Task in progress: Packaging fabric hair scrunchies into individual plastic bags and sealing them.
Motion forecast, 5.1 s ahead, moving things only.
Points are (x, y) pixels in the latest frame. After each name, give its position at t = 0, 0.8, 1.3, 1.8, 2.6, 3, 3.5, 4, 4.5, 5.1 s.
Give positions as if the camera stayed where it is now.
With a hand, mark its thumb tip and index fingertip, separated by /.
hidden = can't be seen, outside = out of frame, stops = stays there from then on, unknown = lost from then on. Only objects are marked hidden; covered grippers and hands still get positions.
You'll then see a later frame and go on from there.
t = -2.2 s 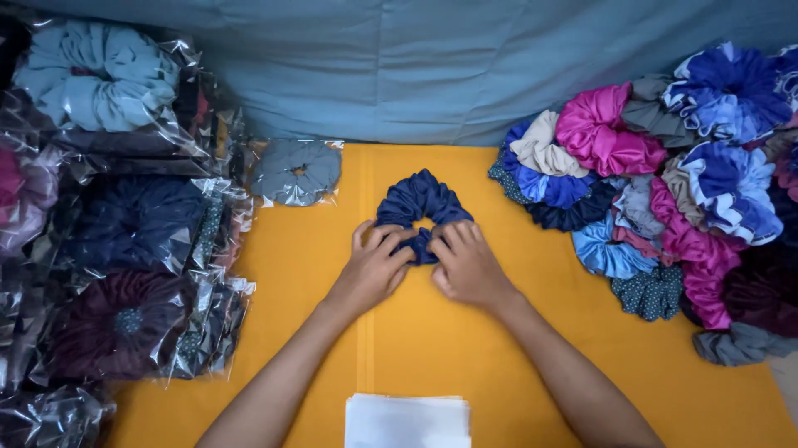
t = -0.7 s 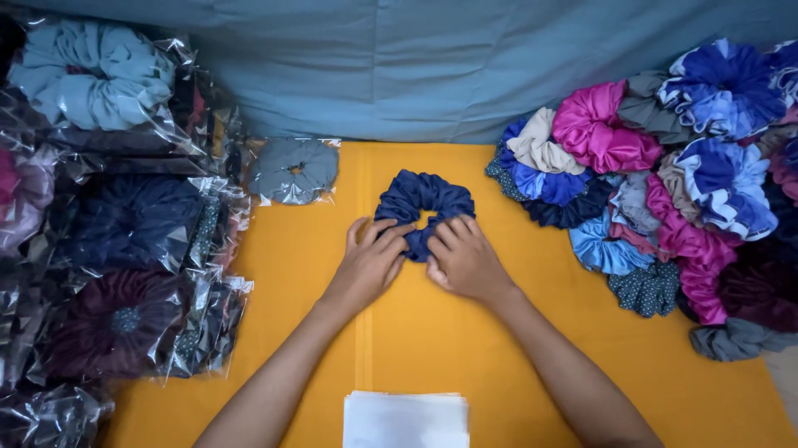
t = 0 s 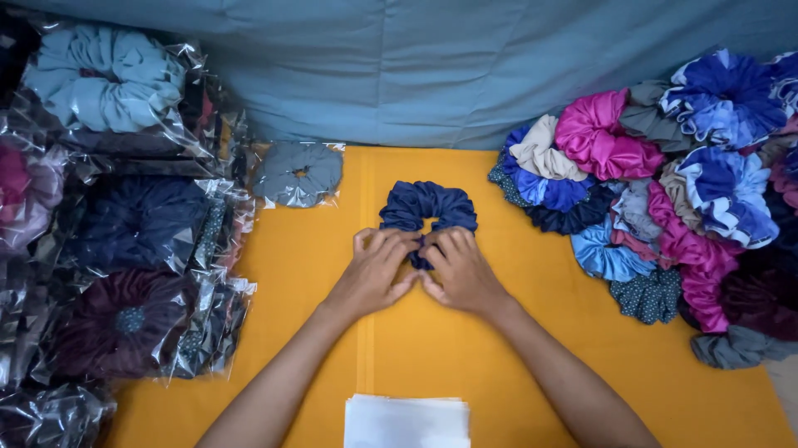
left hand: (413, 275)/(416, 253) (394, 268)/(410, 250) (399, 258)/(405, 243) (399, 266)/(411, 249) (405, 258)/(401, 254) (409, 264)/(409, 253) (397, 259)/(409, 256) (395, 257)/(404, 251) (403, 262)/(409, 259) (408, 266)/(401, 258)
right hand: (422, 271)/(426, 257) (416, 267)/(417, 261) (418, 261)/(417, 253) (412, 269)/(416, 258) (444, 251)/(445, 244) (418, 263)/(419, 249) (426, 270)/(434, 253) (431, 266)/(436, 251) (430, 255)/(432, 255) (434, 266)/(435, 255)

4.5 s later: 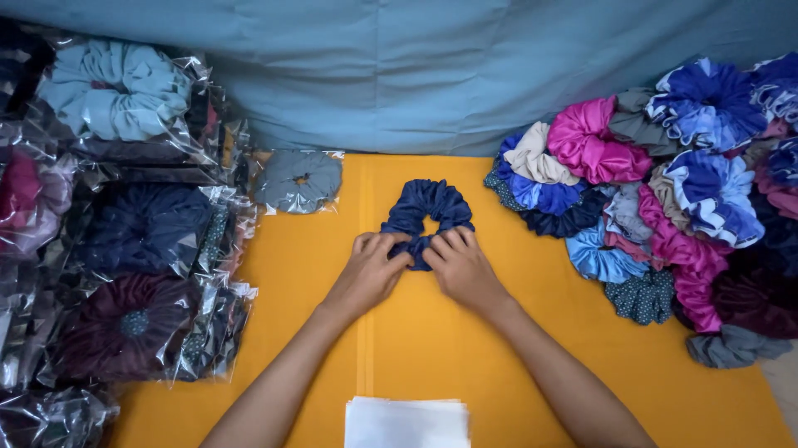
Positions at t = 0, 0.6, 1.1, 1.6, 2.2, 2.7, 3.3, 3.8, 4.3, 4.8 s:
right hand: (429, 259)/(431, 259) (433, 270)/(434, 259) (437, 260)/(434, 252) (435, 259)/(436, 256) (434, 259)/(430, 255) (423, 265)/(420, 257) (427, 265)/(423, 257) (418, 272)/(419, 257) (424, 271)/(432, 262) (440, 256)/(429, 252)

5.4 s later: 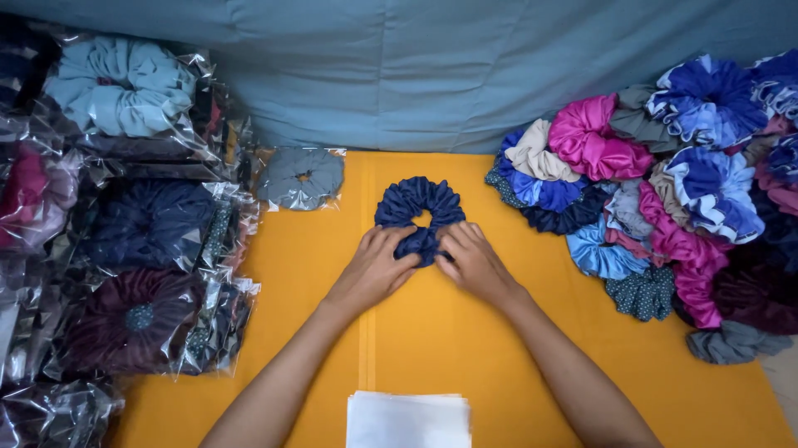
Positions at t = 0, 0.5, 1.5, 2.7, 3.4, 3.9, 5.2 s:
left hand: (413, 270)/(417, 260) (409, 269)/(409, 266) (391, 259)/(399, 255) (413, 270)/(415, 263) (394, 267)/(414, 261) (396, 259)/(406, 252) (420, 283)/(422, 286)
right hand: (435, 256)/(443, 253) (430, 271)/(438, 258) (438, 257)/(434, 251) (421, 271)/(425, 257) (412, 272)/(434, 258) (431, 249)/(424, 230) (430, 394)/(413, 392)

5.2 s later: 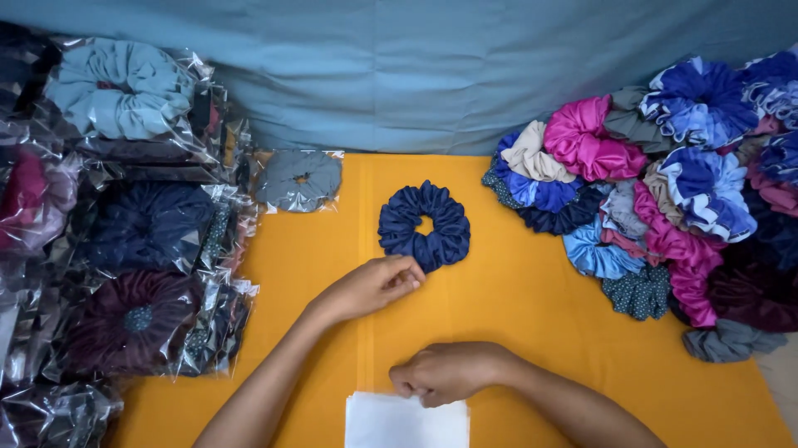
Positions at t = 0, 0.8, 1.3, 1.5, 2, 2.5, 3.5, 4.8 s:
navy blue satin scrunchie: (424, 227) (424, 227) (445, 226) (471, 231) (483, 242) (504, 255) (438, 311) (441, 295)
clear plastic bag: hidden (406, 340) (420, 282) (414, 278) (408, 263) (404, 244) (405, 229) (410, 224)
left hand: (418, 284)/(420, 287) (386, 308)/(396, 296) (379, 276)/(388, 251) (371, 267)/(395, 251) (381, 249)/(383, 247) (397, 263)/(399, 260) (405, 263)/(402, 261) (404, 274)/(436, 256)
right hand: (428, 395)/(412, 393) (436, 264)/(424, 259) (449, 224)/(425, 220) (472, 226)/(460, 211) (487, 237)/(466, 218) (511, 249)/(496, 222) (437, 299)/(420, 287) (442, 280)/(441, 269)

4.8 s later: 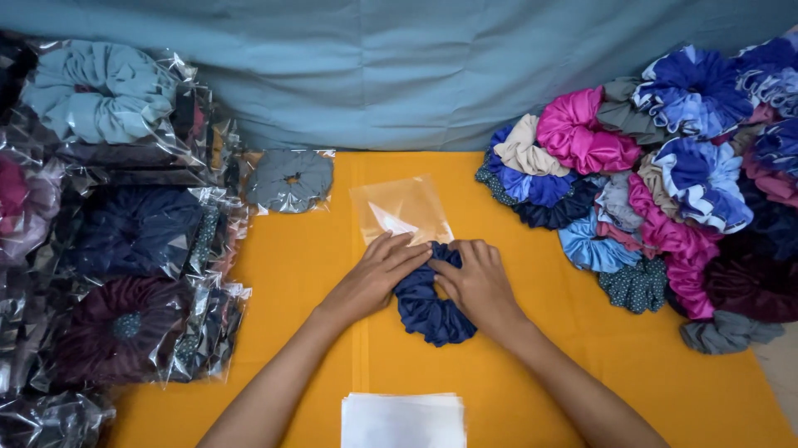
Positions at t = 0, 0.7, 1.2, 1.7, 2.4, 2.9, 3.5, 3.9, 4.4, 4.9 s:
navy blue satin scrunchie: (435, 295) (424, 275) (428, 261) (423, 268) (418, 263) (419, 251) (411, 246) (416, 238) stops
left hand: (398, 274)/(430, 256) (378, 252)/(371, 234) (392, 251)/(395, 242) (391, 255)/(377, 244) (380, 249)/(364, 226) (401, 256)/(381, 221) (387, 245)/(363, 222) (386, 245)/(371, 219) (381, 242)/(358, 220) (410, 258)/(389, 206)
right hand: (436, 280)/(435, 269) (432, 257)/(428, 231) (436, 243)/(446, 225) (429, 251)/(442, 230) (437, 254)/(444, 217) (445, 238)/(443, 217) (438, 247)/(434, 214) (444, 237)/(440, 212) (437, 243)/(429, 216) (437, 254)/(437, 209)

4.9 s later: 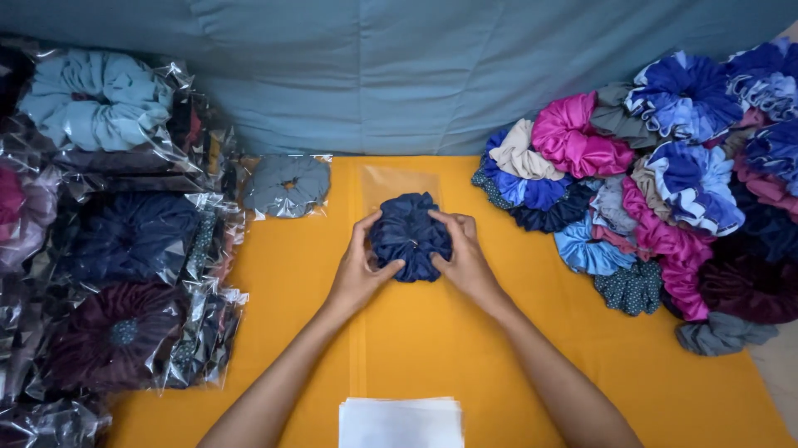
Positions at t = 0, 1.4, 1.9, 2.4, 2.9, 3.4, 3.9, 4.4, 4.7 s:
navy blue satin scrunchie: (409, 238) (415, 231) (410, 226) (405, 225) (402, 221) (401, 216) (401, 215) (406, 233) (415, 259)
clear plastic bag: (404, 220) (412, 227) (407, 225) (404, 225) (402, 225) (401, 224) (402, 222) (408, 242) (416, 268)
left hand: (405, 261)/(383, 210) (388, 251)/(385, 222) (386, 254)/(380, 222) (379, 291)/(389, 280) (379, 295)/(387, 272) (377, 297)/(388, 275) (381, 300)/(387, 275) (394, 325)/(394, 302) (422, 363)/(398, 347)
right hand: (433, 257)/(432, 212) (417, 253)/(408, 217) (397, 238)/(390, 210) (387, 240)/(387, 201) (380, 232)/(380, 194) (384, 223)/(374, 188) (387, 222)/(377, 185) (388, 246)/(382, 208) (391, 287)/(388, 237)

